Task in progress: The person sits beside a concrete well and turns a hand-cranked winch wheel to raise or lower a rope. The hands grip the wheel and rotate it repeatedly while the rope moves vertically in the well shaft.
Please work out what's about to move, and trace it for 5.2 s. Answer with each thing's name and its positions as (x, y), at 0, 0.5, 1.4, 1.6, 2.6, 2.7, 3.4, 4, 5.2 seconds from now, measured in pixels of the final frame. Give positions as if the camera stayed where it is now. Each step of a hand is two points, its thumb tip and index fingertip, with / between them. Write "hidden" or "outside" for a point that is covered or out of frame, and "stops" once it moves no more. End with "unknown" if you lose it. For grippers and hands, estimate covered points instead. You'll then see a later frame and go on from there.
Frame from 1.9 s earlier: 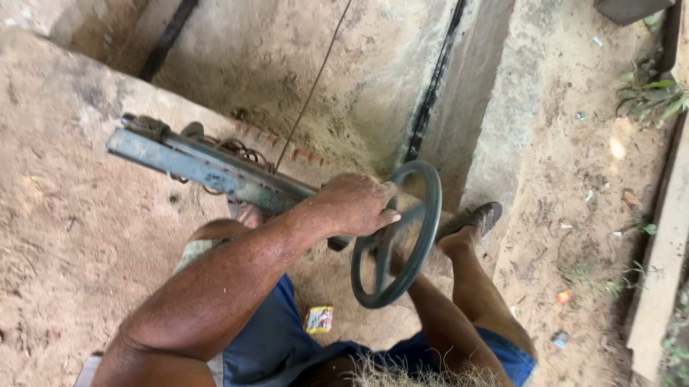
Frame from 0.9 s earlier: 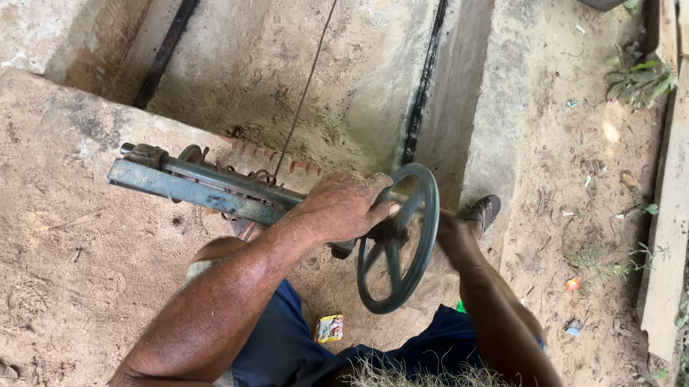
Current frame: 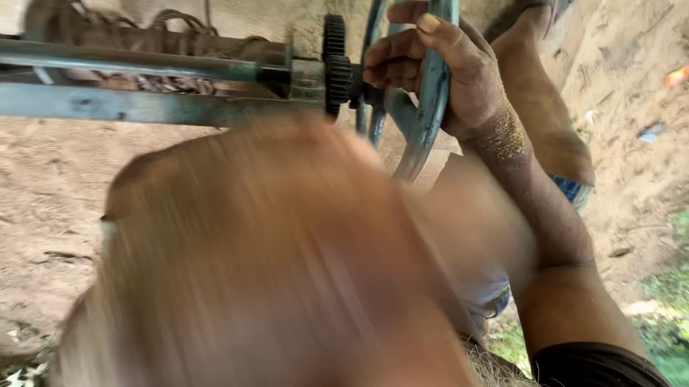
blue metal winch handwheel: (407, 95) (390, 91) (388, 130) (386, 146) (384, 146) (380, 142) (387, 142) (370, 124) (375, 106)
left hand: (438, 262)/(445, 194) (448, 317)/(466, 318) (433, 359)/(462, 315) (423, 276)/(414, 206) (366, 110)/(349, 74) (350, 111)/(332, 79) (309, 120)/(297, 77) (426, 49)/(374, 18) (366, 186)/(356, 170)
right hand: (436, 26)/(400, 21) (413, 37)/(375, 27) (414, 88)/(369, 77) (402, 98)/(365, 95) (417, 68)/(379, 69) (411, 73)/(376, 74) (381, 183)/(379, 153) (350, 213)/(351, 194) (378, 83)/(377, 68)

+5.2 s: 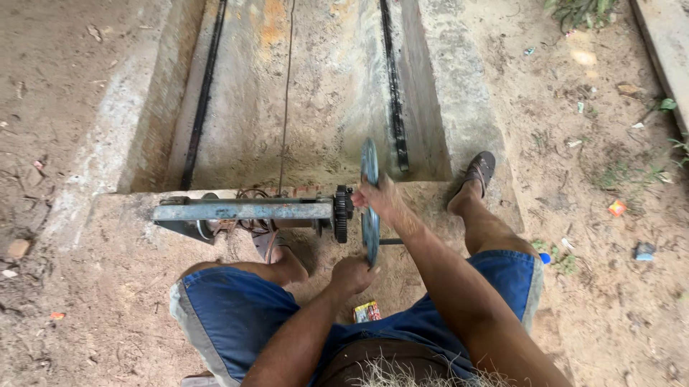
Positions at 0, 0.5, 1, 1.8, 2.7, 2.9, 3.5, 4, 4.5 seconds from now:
left hand: (381, 268)/(372, 257) (362, 152)/(353, 151) (382, 161)/(367, 166) (384, 259)/(376, 245) (350, 173)/(344, 167) (363, 159)/(352, 156) (377, 177)/(366, 184) (375, 223)/(355, 199) (378, 245)/(360, 221)
right hand: (363, 184)/(365, 180) (357, 253)/(360, 249) (378, 235)/(385, 239) (365, 140)/(383, 139) (371, 256)/(379, 229) (375, 279)/(382, 243) (377, 278)/(362, 253) (363, 153)/(370, 154) (357, 158)/(371, 145)

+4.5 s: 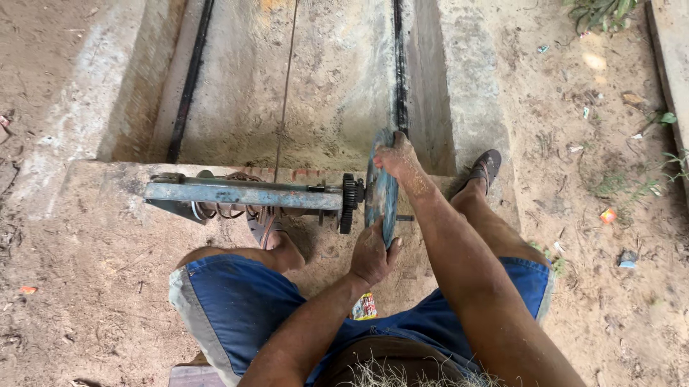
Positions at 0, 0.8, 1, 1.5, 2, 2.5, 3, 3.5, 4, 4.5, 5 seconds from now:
left hand: (397, 239)/(380, 213) (397, 242)/(389, 226) (398, 244)/(390, 224) (358, 194)/(357, 190) (382, 136)/(374, 140) (400, 130)/(384, 150) (391, 158)/(384, 163) (399, 171)/(377, 155) (398, 213)/(383, 186) (397, 228)/(380, 201) (398, 236)/(383, 210)
right hand: (378, 146)/(392, 132) (381, 150)/(399, 133) (379, 149)/(395, 131) (379, 176)/(396, 157) (382, 210)/(400, 185) (374, 239)/(397, 213) (371, 248)/(382, 224) (426, 162)/(414, 163) (380, 126)/(395, 130) (378, 122)/(400, 115) (385, 135)/(394, 142)

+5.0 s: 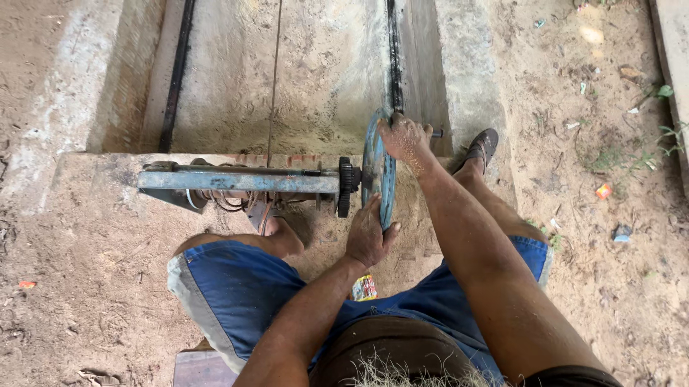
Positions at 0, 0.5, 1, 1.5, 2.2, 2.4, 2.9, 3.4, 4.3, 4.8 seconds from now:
left hand: (396, 223)/(381, 196) (361, 185)/(371, 190) (383, 124)/(369, 126) (390, 116)/(374, 128) (394, 145)/(372, 129) (391, 166)/(371, 143) (389, 212)/(370, 182) (392, 219)/(373, 190) (356, 163)/(359, 170) (393, 123)/(376, 133)
right hand: (381, 119)/(390, 126) (382, 162)/(400, 147) (380, 243)/(390, 212) (385, 270)/(377, 230) (369, 218)/(359, 208) (380, 179)/(379, 173) (368, 107)/(370, 115) (373, 133)/(382, 109) (381, 197)/(407, 162) (377, 225)/(400, 194)

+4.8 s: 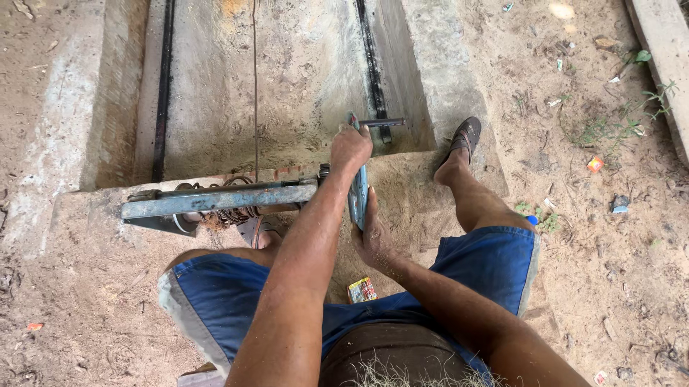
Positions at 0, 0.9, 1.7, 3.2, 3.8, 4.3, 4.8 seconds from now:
left hand: (365, 125)/(352, 136) (365, 187)/(339, 167) (365, 233)/(355, 218) (365, 195)/(351, 178) (372, 222)/(363, 211) (324, 184)/(337, 187) (354, 119)/(344, 131)
right hand: (361, 228)/(377, 194) (344, 124)/(361, 115) (336, 150)/(345, 147) (369, 124)/(364, 145) (342, 125)/(348, 125) (347, 165)/(350, 163) (351, 203)/(354, 186)

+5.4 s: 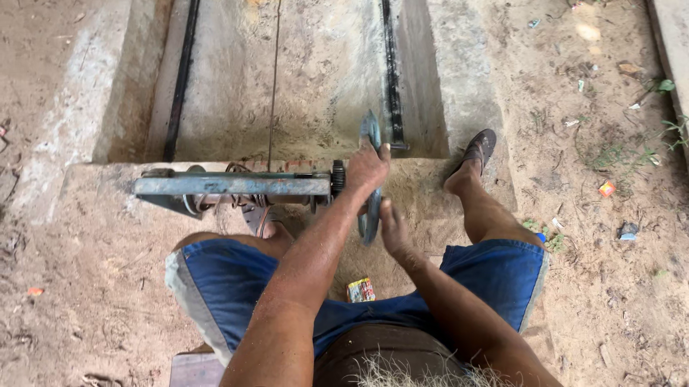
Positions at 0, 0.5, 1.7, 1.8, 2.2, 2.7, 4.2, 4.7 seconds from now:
blue metal winch handwheel: (370, 178) (362, 166) (364, 178) (364, 177) (364, 176) (367, 177) stops
left hand: (384, 145)/(366, 143) (380, 195)/(361, 173) (376, 237)/(370, 226) (377, 237)/(369, 224) (359, 254)/(360, 246) (348, 188)/(351, 183) (388, 133)/(376, 140) (388, 148)/(368, 140)
right hand: (387, 199)/(368, 202) (396, 149)/(394, 149) (362, 129)/(367, 126) (363, 130)/(368, 125) (365, 144)/(371, 127) (369, 188)/(392, 160) (361, 236)/(364, 228) (365, 247)/(370, 230)

